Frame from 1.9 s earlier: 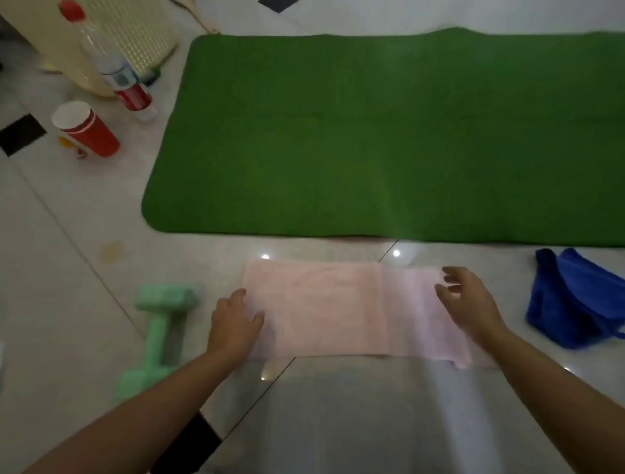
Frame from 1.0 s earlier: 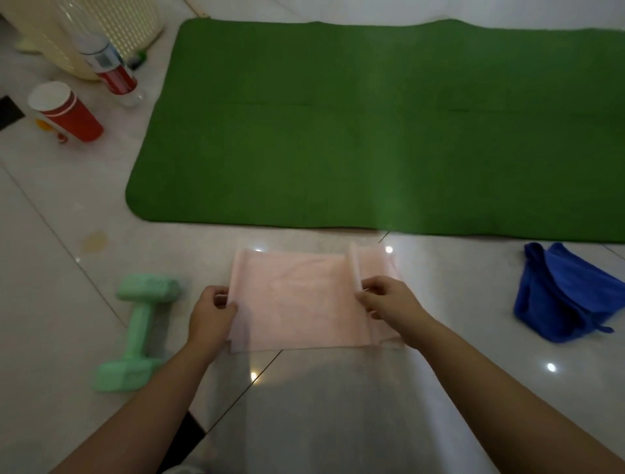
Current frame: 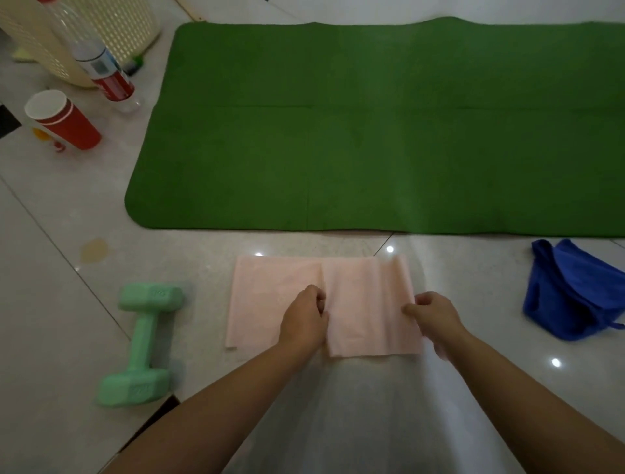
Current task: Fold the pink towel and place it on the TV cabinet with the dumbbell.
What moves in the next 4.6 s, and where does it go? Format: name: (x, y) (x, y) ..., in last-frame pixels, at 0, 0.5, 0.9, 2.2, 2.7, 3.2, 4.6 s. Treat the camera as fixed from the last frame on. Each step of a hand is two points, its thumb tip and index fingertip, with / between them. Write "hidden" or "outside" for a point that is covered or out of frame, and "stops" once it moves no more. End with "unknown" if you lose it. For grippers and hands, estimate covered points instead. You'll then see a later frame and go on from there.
pink towel: (324, 303) (274, 304) (277, 307) (236, 310) (268, 312) (573, 335) hidden
mint green dumbbell: (143, 342) (143, 342) (143, 342) (146, 339) (181, 348) (105, 316) hidden
left hand: (325, 307)/(322, 297) (210, 309)/(203, 299) (229, 305)/(223, 296) (160, 335)/(140, 325) (195, 340)/(197, 342) (185, 285)/(164, 291) unknown
right hand: (405, 307)/(403, 304) (296, 301)/(294, 295) (332, 302)/(350, 297) (248, 301)/(272, 297) (284, 303)/(292, 285) (516, 319)/(521, 280) unknown

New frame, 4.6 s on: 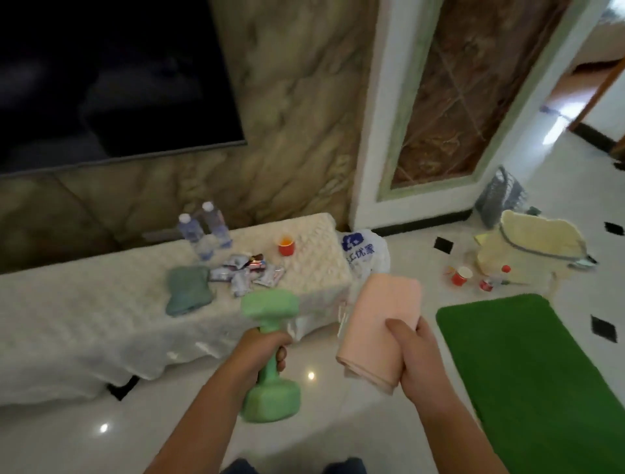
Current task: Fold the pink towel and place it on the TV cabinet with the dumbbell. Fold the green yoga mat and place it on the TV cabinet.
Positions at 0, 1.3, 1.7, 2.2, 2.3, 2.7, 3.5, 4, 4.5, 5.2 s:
pink towel: (379, 330) outside outside outside outside outside outside outside hidden hidden
mint green dumbbell: (270, 355) outside outside outside outside outside outside outside hidden hidden
left hand: (291, 342)/(286, 344) outside outside outside outside outside outside outside (21, 351)/(21, 360) (298, 352)/(299, 357)
right hand: (387, 322)/(391, 311) outside outside outside outside outside outside outside outside outside

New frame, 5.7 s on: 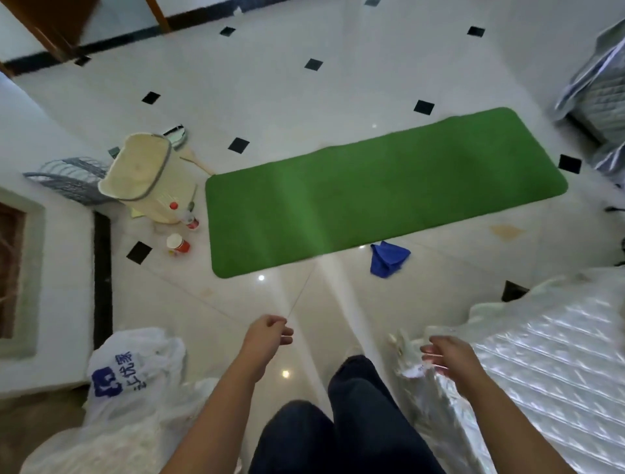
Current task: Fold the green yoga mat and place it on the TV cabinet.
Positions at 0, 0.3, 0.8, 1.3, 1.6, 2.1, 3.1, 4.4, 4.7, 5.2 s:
green and blue yoga mat: (383, 191) (383, 191) (383, 191) (336, 199) (336, 196) (335, 187) (334, 193) (311, 199) (311, 198) (308, 195)
left hand: (280, 321)/(286, 320) (304, 239)/(310, 239) (314, 230)/(313, 232) (322, 262)/(318, 248) (321, 253)/(317, 251) (310, 209)/(309, 213) (292, 178)/(292, 179) (278, 232)/(272, 223) (272, 236)/(268, 231) (274, 217)/(270, 212)
right hand: (433, 342)/(427, 342) (404, 258)/(398, 256) (358, 232)/(356, 233) (364, 241)/(371, 240) (367, 234)/(371, 228) (364, 199)/(366, 197) (346, 167)/(349, 169) (312, 219)/(311, 206) (304, 217)/(306, 208) (302, 214)/(299, 206)

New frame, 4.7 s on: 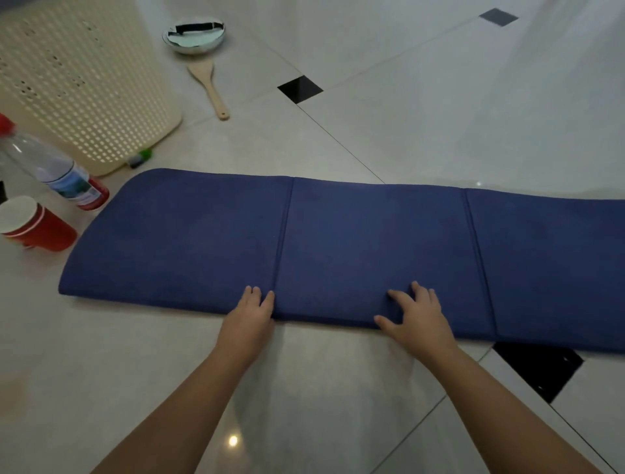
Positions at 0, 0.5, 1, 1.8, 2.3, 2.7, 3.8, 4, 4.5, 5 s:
green and blue yoga mat: (405, 256) (407, 251) (426, 251) (529, 298) (451, 254) (466, 299) (515, 297) (509, 297) (499, 288) (380, 286)
left hand: (264, 319)/(262, 294) (284, 282)/(281, 261) (273, 291)/(263, 260) (462, 259)/(425, 197) (266, 192)/(219, 128) (435, 283)/(417, 189) (345, 337)/(323, 325) (358, 333)/(317, 313) (355, 297)/(355, 292) (198, 261)/(175, 205)
right hand: (374, 312)/(390, 284) (378, 307)/(379, 277) (413, 299)/(406, 273) (469, 345)/(483, 290) (420, 316)/(406, 279) (419, 343)/(419, 299) (540, 359)/(571, 336) (531, 362)/(560, 332) (490, 372)/(517, 317) (307, 369)/(337, 283)

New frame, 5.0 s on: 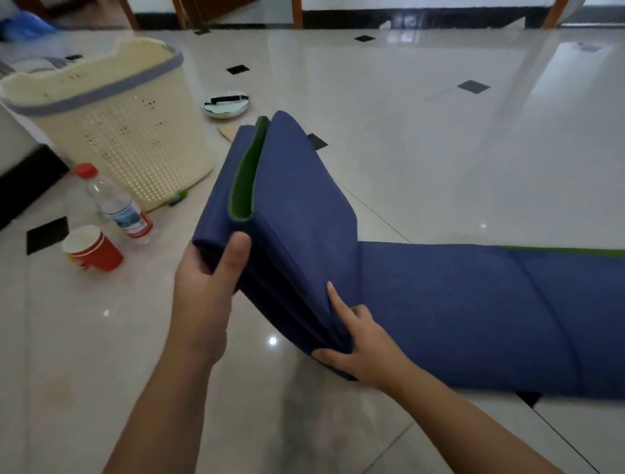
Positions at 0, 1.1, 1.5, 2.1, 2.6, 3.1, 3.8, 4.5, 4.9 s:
green and blue yoga mat: (366, 283) (393, 243) (375, 220) (397, 249) (449, 239) (428, 276) (438, 292) (436, 284) (427, 264)
left hand: (254, 230)/(234, 212) (257, 171)/(262, 165) (197, 221)/(214, 212) (385, 316)/(348, 216) (362, 248)/(348, 206) (408, 232)/(366, 202) (423, 233)/(341, 182) (448, 239)/(362, 183) (415, 220)/(339, 175)
right hand: (311, 347)/(333, 279) (360, 348)/(410, 252) (420, 273)/(411, 224) (429, 270)/(407, 232) (476, 292)/(485, 265) (392, 202)/(395, 160) (518, 331)/(512, 319) (564, 361)/(592, 386) (491, 272)/(518, 239)

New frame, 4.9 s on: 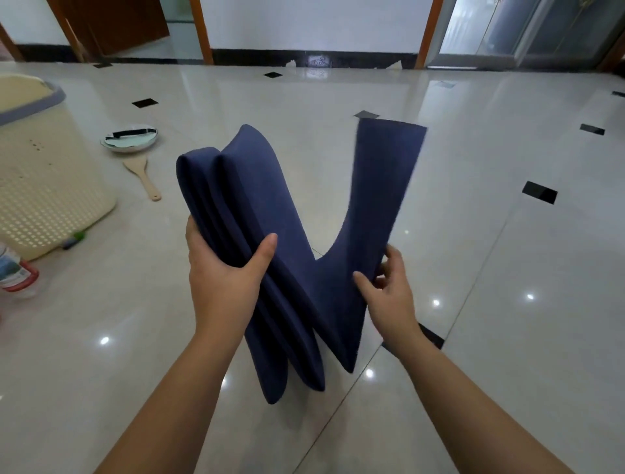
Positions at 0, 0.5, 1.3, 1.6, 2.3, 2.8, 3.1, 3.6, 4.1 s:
green and blue yoga mat: (298, 269) (234, 262) (275, 287) (282, 315) (287, 319) (297, 341) (298, 339) (299, 327) (244, 220)
left hand: (273, 232)/(206, 201) (247, 253)/(141, 222) (221, 335)/(230, 331) (206, 370)/(192, 402) (219, 322)/(199, 321) (214, 359)/(201, 371) (222, 339)/(187, 325) (212, 330)/(199, 324) (14, 202)/(11, 199)
right hand: (355, 268)/(371, 238) (253, 326)/(238, 274) (341, 302)/(356, 270) (350, 327)/(364, 300) (352, 333)/(369, 326) (371, 345)/(379, 335) (371, 329)/(386, 315) (371, 327)/(377, 312) (445, 219)/(448, 207)

